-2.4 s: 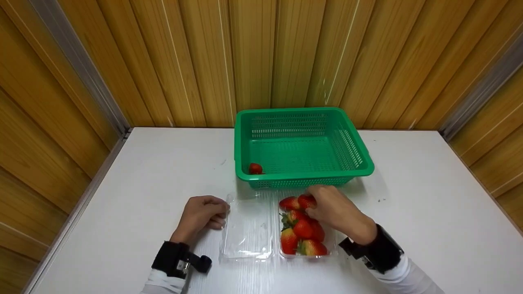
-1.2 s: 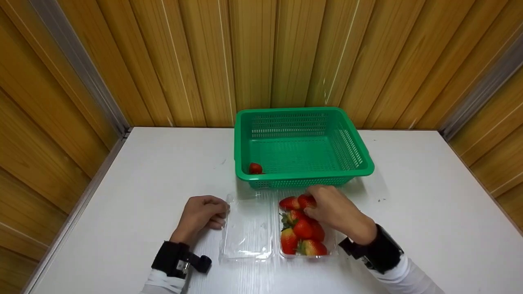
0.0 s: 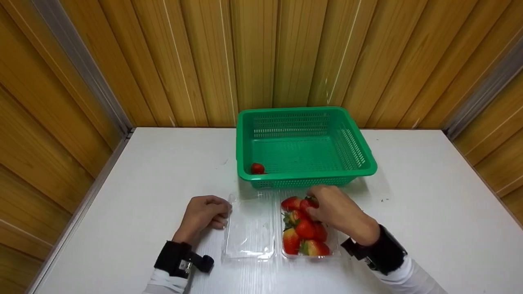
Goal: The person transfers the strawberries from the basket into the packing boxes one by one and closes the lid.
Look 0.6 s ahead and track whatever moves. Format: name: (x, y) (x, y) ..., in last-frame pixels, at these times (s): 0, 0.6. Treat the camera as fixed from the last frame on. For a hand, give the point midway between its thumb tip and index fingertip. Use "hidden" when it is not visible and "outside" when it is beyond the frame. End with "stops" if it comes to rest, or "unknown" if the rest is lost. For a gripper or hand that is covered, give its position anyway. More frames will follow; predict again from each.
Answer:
right hand: (312, 208) (307, 198)

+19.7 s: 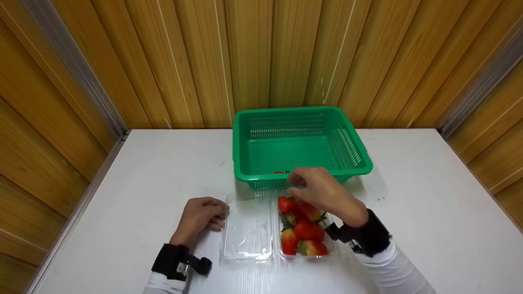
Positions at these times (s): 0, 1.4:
right hand: (292, 192) (287, 168)

